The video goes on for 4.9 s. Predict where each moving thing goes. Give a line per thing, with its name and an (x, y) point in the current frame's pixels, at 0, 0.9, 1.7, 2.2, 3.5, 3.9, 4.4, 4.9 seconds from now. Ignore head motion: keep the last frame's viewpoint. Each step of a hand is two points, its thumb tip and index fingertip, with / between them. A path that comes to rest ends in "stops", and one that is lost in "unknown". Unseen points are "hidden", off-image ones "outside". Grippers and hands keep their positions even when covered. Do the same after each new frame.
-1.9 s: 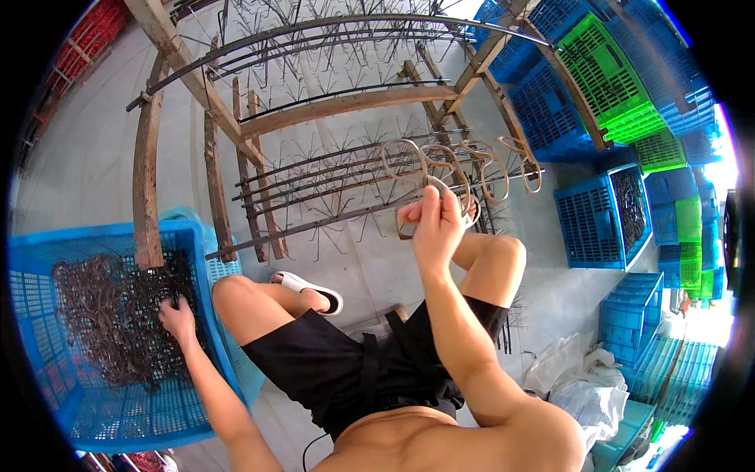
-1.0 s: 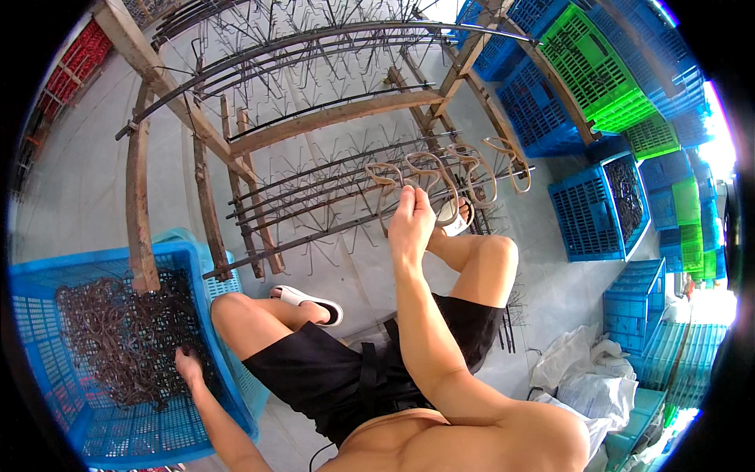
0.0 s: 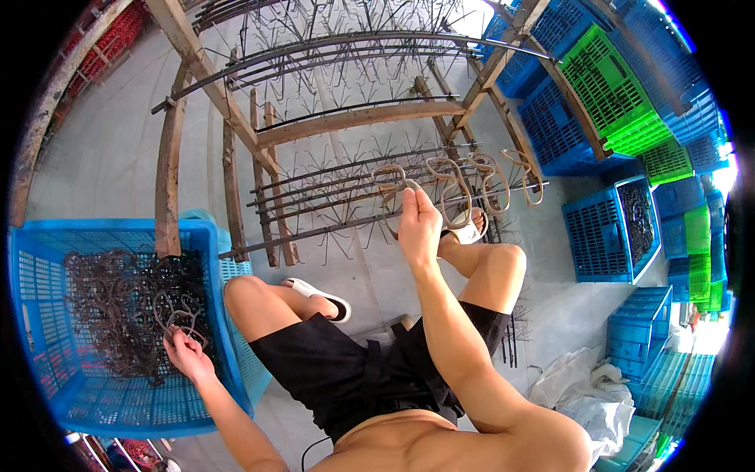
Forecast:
brown eyeglass frame: (179, 321) (305, 362) (351, 206) (338, 212) (348, 214) stops
brown eyeglass frame: (175, 316) (291, 303) (271, 302) (276, 294) (268, 252) (284, 320) (297, 219) (304, 217)
left hand: (176, 331)/(171, 325) (271, 344)/(273, 343) (226, 323)/(240, 320) (231, 322)/(244, 318) (231, 270)/(253, 263) (281, 314)/(287, 310) (286, 229)/(291, 225) (283, 237)/(290, 231)
right hand: (408, 191)/(402, 202) (316, 349)/(315, 338) (375, 198)/(364, 214) (350, 199)/(349, 206) (316, 272)/(322, 286) (300, 304)/(294, 277) (311, 225)/(310, 229) (316, 223)/(312, 232)

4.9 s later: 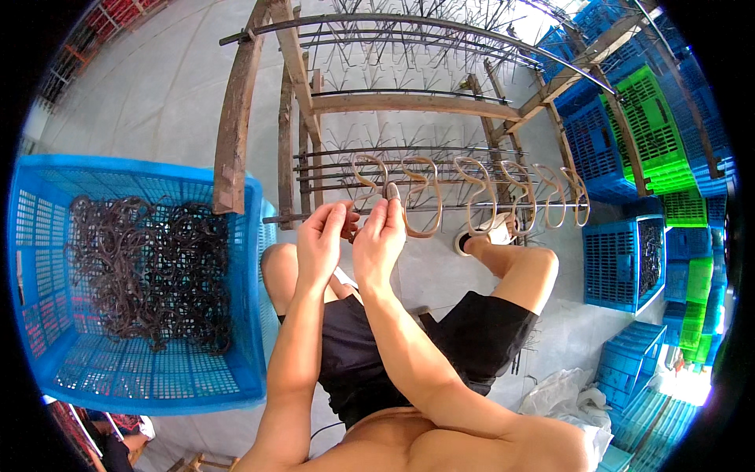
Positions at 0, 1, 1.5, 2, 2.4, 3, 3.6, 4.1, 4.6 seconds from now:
brown eyeglass frame: (370, 191) (349, 191) (382, 187) (379, 193) (369, 207) stops
brown eyeglass frame: hidden hidden hidden hidden hidden (215, 319) (504, 232) (561, 188) (589, 200)
left hand: (344, 209)/(350, 204) (333, 209)/(340, 208) (349, 203)/(351, 208) (286, 216)/(287, 223) (226, 286)/(221, 292) (260, 348)/(233, 338) (221, 294)/(209, 288) (204, 293)/(211, 296) (175, 292)/(175, 290)
right hand: (382, 200)/(375, 208) (353, 205)/(347, 215) (376, 199)/(370, 192) (386, 212)/(383, 205) (359, 284)/(373, 245) (257, 306)/(252, 297) (522, 243)/(520, 241) (577, 202)/(579, 198) (591, 218)/(586, 214)

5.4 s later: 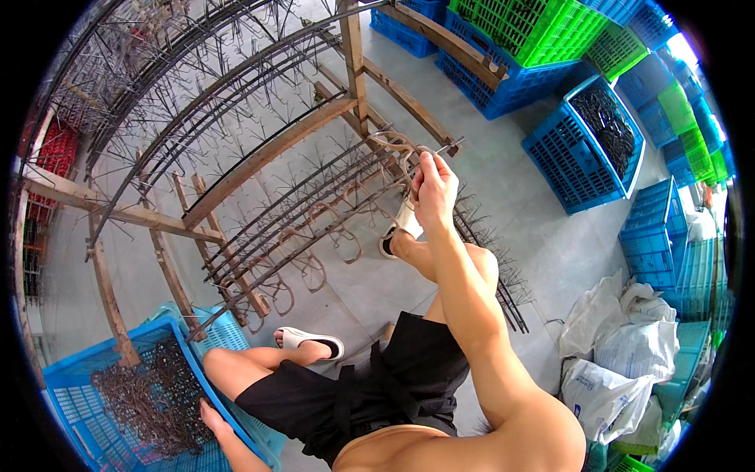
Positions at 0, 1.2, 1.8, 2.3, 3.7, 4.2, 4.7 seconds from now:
brown eyeglass frame: hidden (178, 383) (284, 361) (314, 380) (397, 163) (362, 188) (332, 190)
left hand: (198, 399)/(205, 395) (185, 412)/(186, 398) (268, 383)/(276, 368) (290, 370)/(300, 366) (405, 172)/(407, 183) (335, 327)/(339, 318) (214, 397)/(210, 398)
right hand: (425, 154)/(417, 158) (415, 146)/(408, 152) (422, 155)/(416, 163) (337, 317)/(331, 299) (448, 166)/(443, 169) (386, 188)/(379, 189) (366, 185)/(359, 194)

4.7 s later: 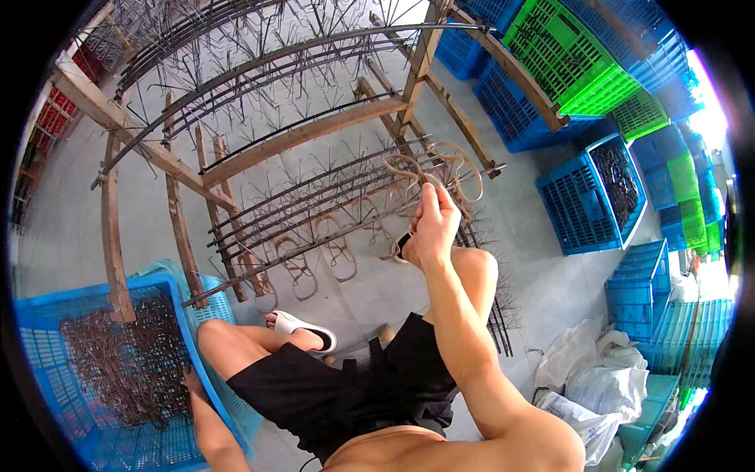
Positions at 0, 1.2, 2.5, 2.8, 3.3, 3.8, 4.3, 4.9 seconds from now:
brown eyeglass frame: (407, 183) hidden (435, 187) stops
brown eyeglass frame: hidden hidden (387, 198) (376, 201) (375, 197) (364, 204) (377, 210) (376, 200)
brown eyeglass frame: hidden hidden (257, 359) (281, 348) (278, 339) (285, 337) (295, 339) (299, 338)
left hand: (193, 361)/(187, 361) (207, 370)/(206, 368) (240, 363)/(241, 365) (253, 358)/(249, 349) (256, 355)/(254, 348) (263, 355)/(262, 346) (269, 352)/(269, 342) (268, 352)/(271, 343)
right hand: (433, 188)/(424, 194) (445, 169)/(440, 178) (408, 195)/(401, 202) (404, 199)/(396, 200) (402, 200)/(401, 195) (384, 206)/(382, 192) (390, 218)/(384, 205) (397, 204)/(393, 198)

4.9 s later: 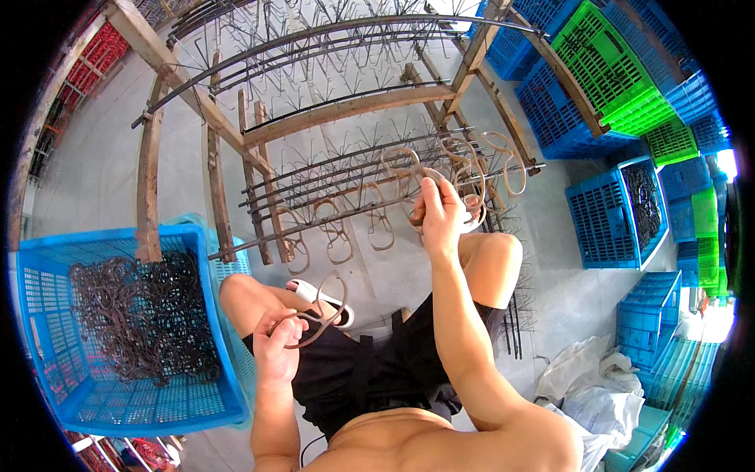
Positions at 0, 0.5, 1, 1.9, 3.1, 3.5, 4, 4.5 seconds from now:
brown eyeglass frame: (320, 310) (329, 254) (362, 186) (361, 186) hidden hidden hidden (344, 204)
brown eyeglass frame: hidden hidden hidden (181, 350) (203, 361) (195, 363) (272, 251) (311, 209)
left hand: (287, 323)/(290, 314) (320, 307)/(311, 288) (215, 325)/(213, 327) (175, 345)/(174, 342) (192, 356)/(194, 351) (177, 363)/(182, 359) (198, 357)/(185, 349) (214, 366)/(208, 359)
right hand: (425, 185)/(420, 179) (367, 259)/(359, 249) (388, 186)/(379, 194) (386, 187)/(381, 195) (382, 205)/(407, 184) (207, 359)/(201, 352) (293, 257)/(301, 273) (324, 208)/(320, 218)

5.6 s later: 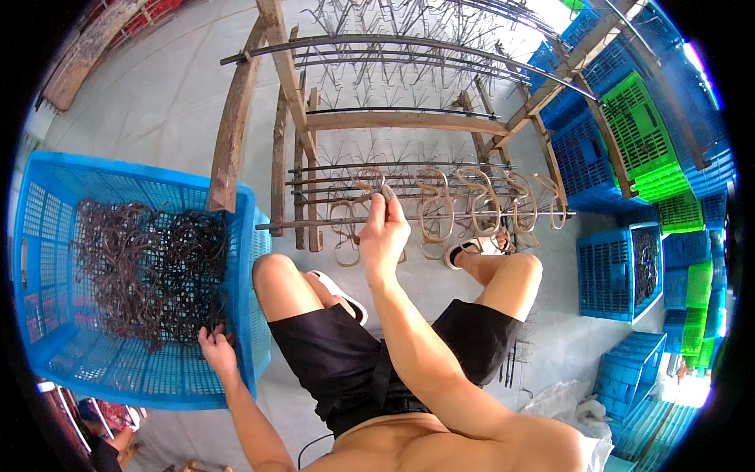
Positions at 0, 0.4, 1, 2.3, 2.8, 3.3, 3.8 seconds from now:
brown eyeglass frame: hidden (219, 310) (218, 312) (391, 198) (407, 194) hidden hidden
brown eyeglass frame: hidden hidden hidden hidden hidden (217, 267) (212, 305)
left hand: (216, 334)/(203, 325) (218, 330)/(209, 321) (215, 329)/(208, 323) (387, 225)/(382, 205) (240, 265)/(231, 261) (213, 281)/(210, 279) (202, 306)/(204, 304)
right hand: (380, 196)/(373, 205) (381, 196)/(378, 205) (380, 193)/(372, 204) (395, 195)/(389, 206) (401, 190)/(422, 180) (409, 212)/(418, 206) (268, 333)/(262, 312)

